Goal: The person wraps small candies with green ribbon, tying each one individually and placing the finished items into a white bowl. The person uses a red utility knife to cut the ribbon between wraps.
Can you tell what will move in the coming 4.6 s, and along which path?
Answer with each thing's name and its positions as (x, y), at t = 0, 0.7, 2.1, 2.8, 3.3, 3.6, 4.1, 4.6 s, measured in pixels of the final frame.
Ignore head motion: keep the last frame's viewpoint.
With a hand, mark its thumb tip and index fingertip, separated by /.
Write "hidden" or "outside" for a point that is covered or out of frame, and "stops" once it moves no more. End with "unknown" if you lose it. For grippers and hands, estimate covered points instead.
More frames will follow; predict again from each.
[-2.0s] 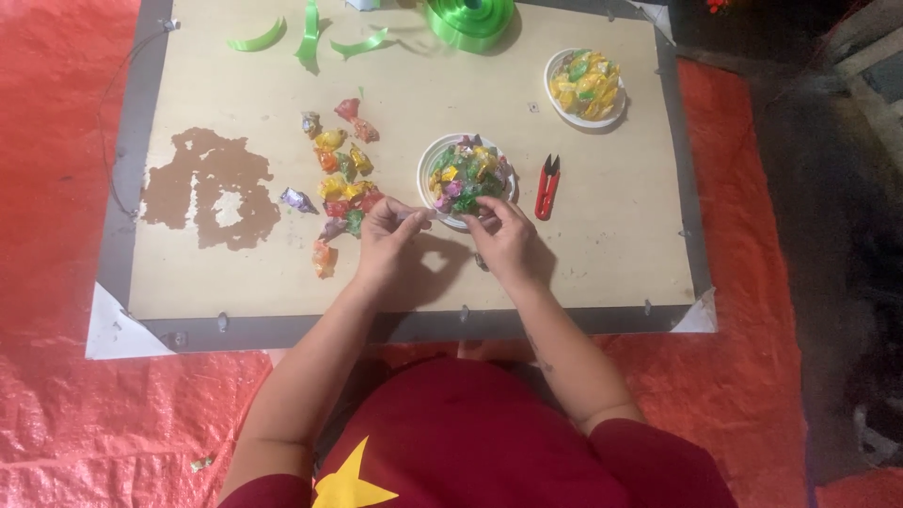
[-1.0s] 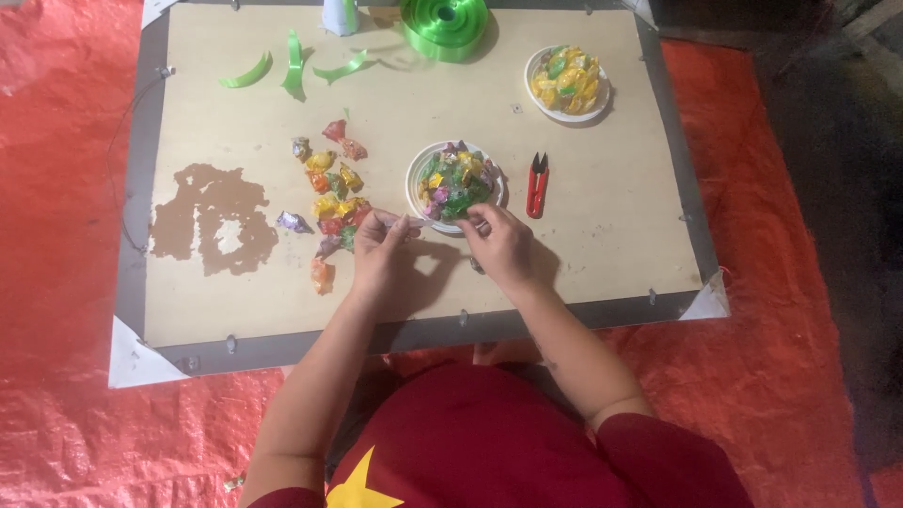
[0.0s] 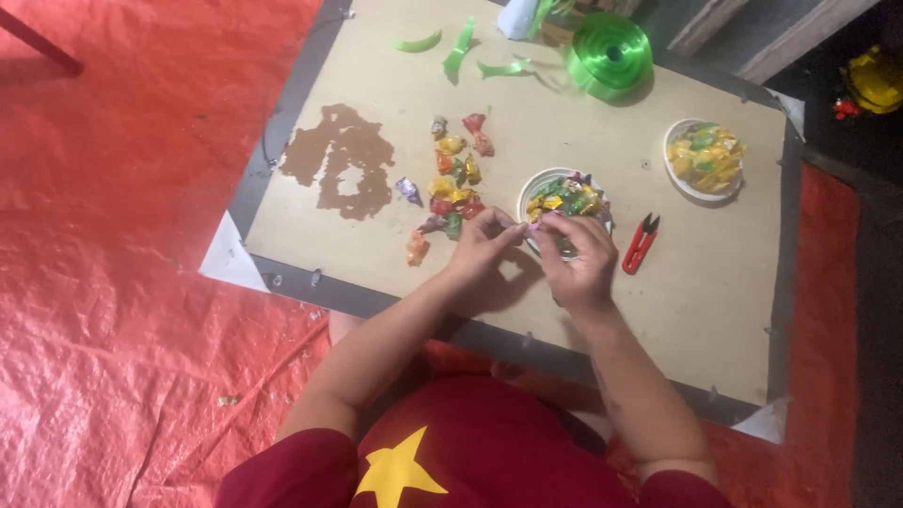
translucent glue stick: (519, 229) hidden (552, 266) (542, 263) (527, 249) (528, 248) (543, 275) (522, 250)
red lighter: (637, 299) (637, 299) (637, 299) (637, 299) (616, 296) (625, 294) (628, 294) (622, 301)
orange wrapped candy: (443, 164) hidden (543, 283) (538, 277) (531, 265) (533, 265) (528, 264) (524, 264)
left hand: (525, 225)/(513, 227) (520, 231)/(513, 215) (555, 283)/(548, 274) (556, 291)/(548, 277) (537, 265)/(528, 254) (539, 263)/(530, 254) (544, 283)/(543, 279) (529, 254)/(521, 249)
right hand: (530, 226)/(539, 220) (433, 163)/(435, 166) (546, 296)/(576, 266) (542, 294)/(551, 284) (563, 305)/(569, 284) (583, 291)/(586, 275) (592, 292)/(587, 276) (603, 297)/(589, 280)

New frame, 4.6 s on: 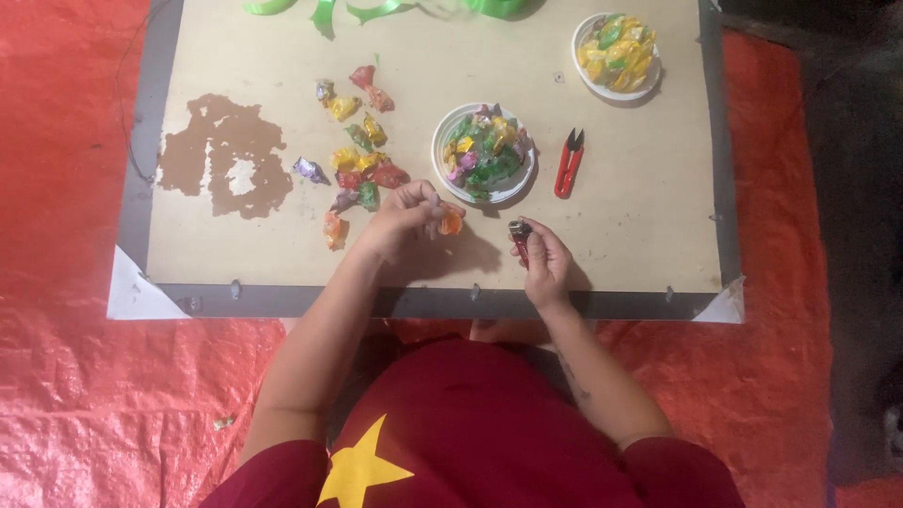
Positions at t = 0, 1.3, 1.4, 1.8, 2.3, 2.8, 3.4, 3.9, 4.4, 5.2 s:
translucent glue stick: (435, 210) (454, 223) (452, 224) (456, 225) (448, 205) (452, 182) (418, 135) (404, 126) (427, 149) (409, 132)
red lighter: (522, 243) (496, 247) (496, 247) (500, 247) (533, 223) (546, 225) (445, 189) (434, 225) (436, 214) (470, 212)
orange wrapped candy: (450, 222) (471, 238) (469, 238) (475, 234) (482, 229) (482, 229) (482, 229) (482, 229) hidden hidden
left hand: (443, 212)/(433, 209) (465, 228)/(461, 222) (466, 223)/(464, 213) (463, 212)/(461, 203) (442, 195)/(446, 185) (448, 189)/(446, 185) (413, 126)/(416, 104) (395, 113)/(398, 93) (422, 138)/(428, 117) (400, 121)/(404, 103)
right hand: (534, 235)/(519, 221) (478, 257)/(486, 231) (480, 253)/(485, 230) (482, 251)/(494, 242) (524, 222)/(519, 214) (537, 220)/(531, 208) (459, 153)/(429, 192) (434, 209)/(411, 227) (440, 184)/(417, 226) (478, 240)/(461, 163)

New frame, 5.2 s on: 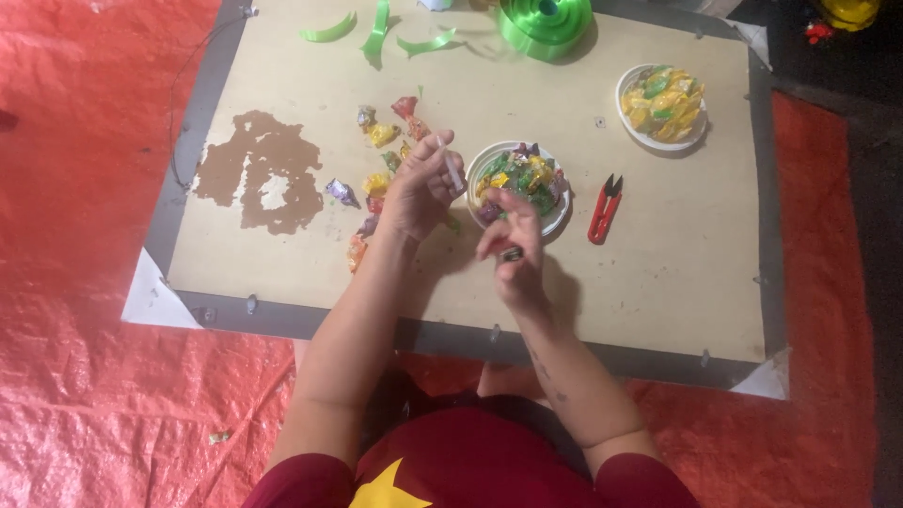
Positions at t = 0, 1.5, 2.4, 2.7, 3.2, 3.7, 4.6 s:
translucent glue stick: (450, 165) (433, 149) (470, 176) (468, 176) (474, 181) (475, 182) (463, 176)
red lighter: (506, 253) (457, 218) (466, 242) (464, 243) (467, 241) (467, 241) (502, 286)
left hand: (442, 154)/(448, 136) (424, 138)/(427, 124) (467, 168)/(479, 145) (466, 167)/(478, 145) (475, 176)/(487, 152) (475, 178)/(487, 155) (458, 167)/(469, 145)
right hand: (512, 283)/(500, 201) (452, 225)/(461, 190) (483, 211)/(450, 243) (488, 200)/(451, 245) (481, 208)/(452, 239) (479, 213)/(453, 239) (522, 270)/(475, 284)

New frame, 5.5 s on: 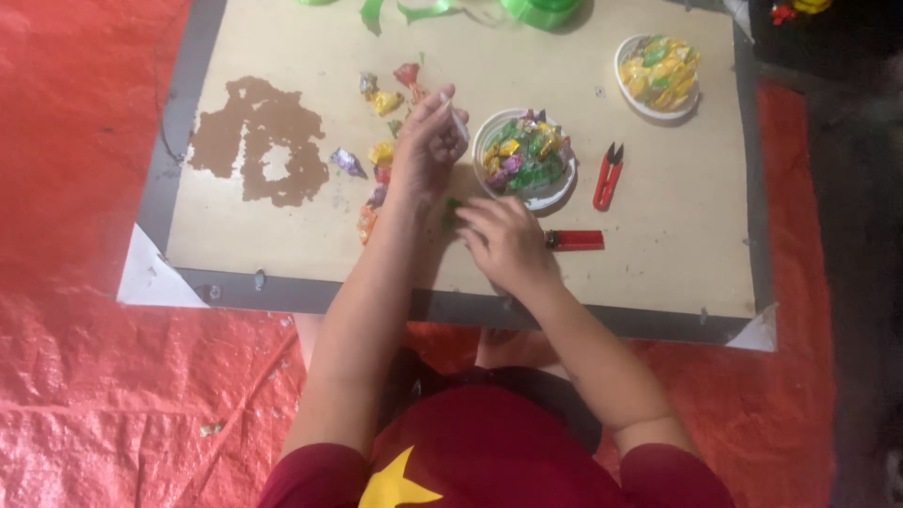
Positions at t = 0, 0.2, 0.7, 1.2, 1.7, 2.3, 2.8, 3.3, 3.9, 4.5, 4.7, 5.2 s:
translucent glue stick: (456, 120) (451, 118) (465, 119) (478, 132) (495, 145) (497, 145) (498, 140) (498, 136) (480, 121) (479, 119) (480, 120) (482, 126)
green wrapped candy: (451, 214) (453, 216) (470, 228) (509, 170) (511, 169) (511, 168) (510, 171) (520, 168) stops
left hand: (451, 107)/(451, 92) (447, 107)/(446, 92) (462, 116)/(459, 95) (473, 126)/(468, 109) (488, 138)/(483, 119) (498, 143)/(491, 121) (507, 144)/(502, 120) (508, 147)/(504, 123) (488, 125)/(481, 107) stops
right hand: (462, 233)/(457, 210) (445, 233)/(451, 216) (469, 235)/(462, 217) (516, 164)/(520, 145) (520, 161)/(525, 141) (519, 161)/(526, 140) (521, 162)/(524, 150) (530, 163)/(537, 152) (526, 189)/(535, 172) (524, 192)/(530, 173) (527, 190)/(531, 179) (528, 186)/(530, 177)

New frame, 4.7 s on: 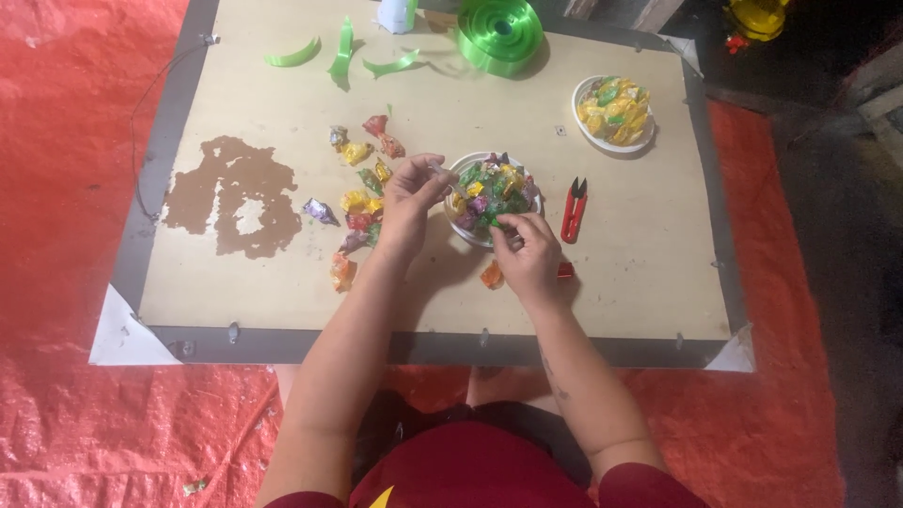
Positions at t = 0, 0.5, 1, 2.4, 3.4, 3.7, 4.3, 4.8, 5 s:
translucent glue stick: (443, 172) (445, 177) (456, 185) (446, 179) (445, 182) (440, 176) stops
red lighter: (564, 270) (564, 270) (564, 270) (564, 270) (564, 270) (564, 270) (543, 282) (555, 274) (555, 259)
right hand: (495, 232)/(498, 222) (496, 228)/(497, 221) (498, 229)/(499, 223) (522, 222)/(513, 222) (484, 286)/(494, 266) (494, 279)/(499, 269) (519, 293)/(538, 262) (550, 284)/(561, 265) (547, 261)/(555, 251)

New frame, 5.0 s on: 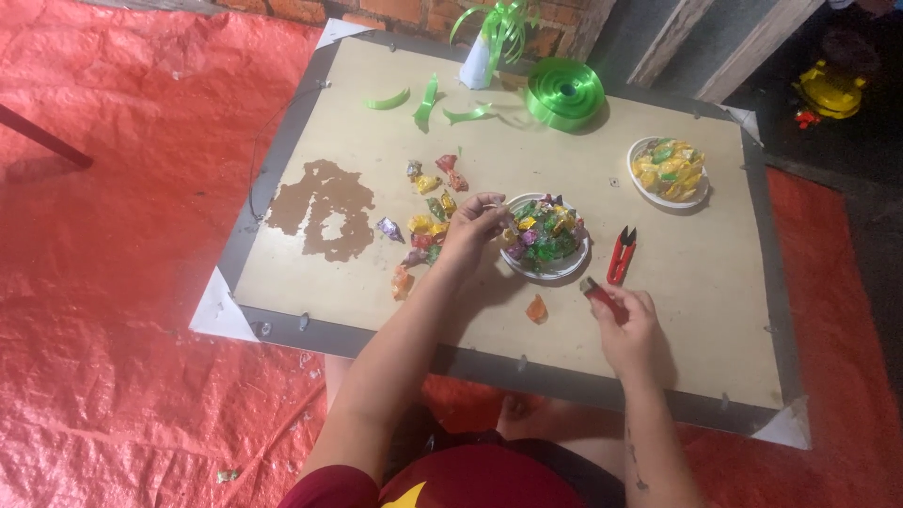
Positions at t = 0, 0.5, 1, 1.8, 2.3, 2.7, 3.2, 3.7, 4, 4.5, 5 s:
translucent glue stick: (499, 210) (495, 203) (492, 207) (492, 206) (490, 203) (503, 216) (513, 227) stops
red lighter: (602, 299) (549, 236) (521, 264) (498, 261) (525, 249) (529, 268) stops
left hand: (505, 210)/(502, 199) (492, 198)/(491, 186) (488, 196)/(486, 187) (489, 196)/(490, 186) (488, 195)/(489, 184) (498, 205)/(498, 192) (513, 215)/(515, 202) stops
right hand: (595, 299)/(604, 291) (543, 228)/(548, 209) (528, 256)/(495, 267) (502, 264)/(494, 254) (507, 260)/(506, 240) (542, 237)/(511, 268) (535, 255)/(512, 284) (543, 241)/(510, 280) (534, 255)/(511, 284) (534, 258)/(512, 283) (566, 242)/(517, 272)

